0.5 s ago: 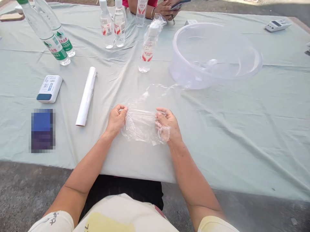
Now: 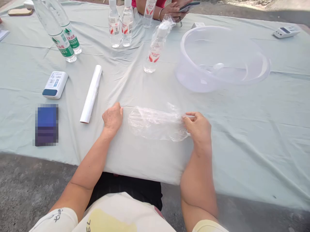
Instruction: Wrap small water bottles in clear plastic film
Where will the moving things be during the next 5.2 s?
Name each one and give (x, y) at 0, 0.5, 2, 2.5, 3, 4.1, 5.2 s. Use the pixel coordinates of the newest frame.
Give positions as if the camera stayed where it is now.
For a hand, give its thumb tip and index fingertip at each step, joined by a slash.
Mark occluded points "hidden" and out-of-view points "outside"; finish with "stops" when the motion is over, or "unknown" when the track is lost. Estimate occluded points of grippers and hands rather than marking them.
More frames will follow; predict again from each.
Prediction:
clear plastic film sheet: (157, 123) (156, 126) (153, 114) (151, 115) (151, 115) (151, 115) (151, 123)
small water bottle with red label: (127, 24) (127, 24) (127, 24) (128, 37) (129, 55) (138, 111) (135, 112)
left hand: (120, 109)/(121, 111) (135, 119)/(141, 122) (142, 138)/(131, 107) (148, 139)/(134, 108) (143, 136)/(133, 107) (132, 129)/(130, 102) (124, 130)/(125, 133)
right hand: (185, 117)/(185, 115) (170, 118)/(170, 117) (147, 76)/(151, 80) unknown

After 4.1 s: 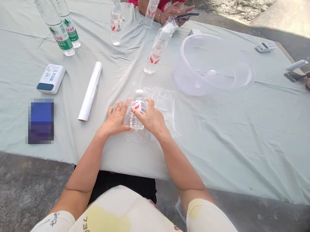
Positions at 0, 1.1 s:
clear plastic film sheet: (157, 113) (150, 123)
left hand: (131, 128)/(131, 101) (124, 129)/(125, 132)
right hand: (133, 109)/(146, 100) (135, 93)/(129, 97)

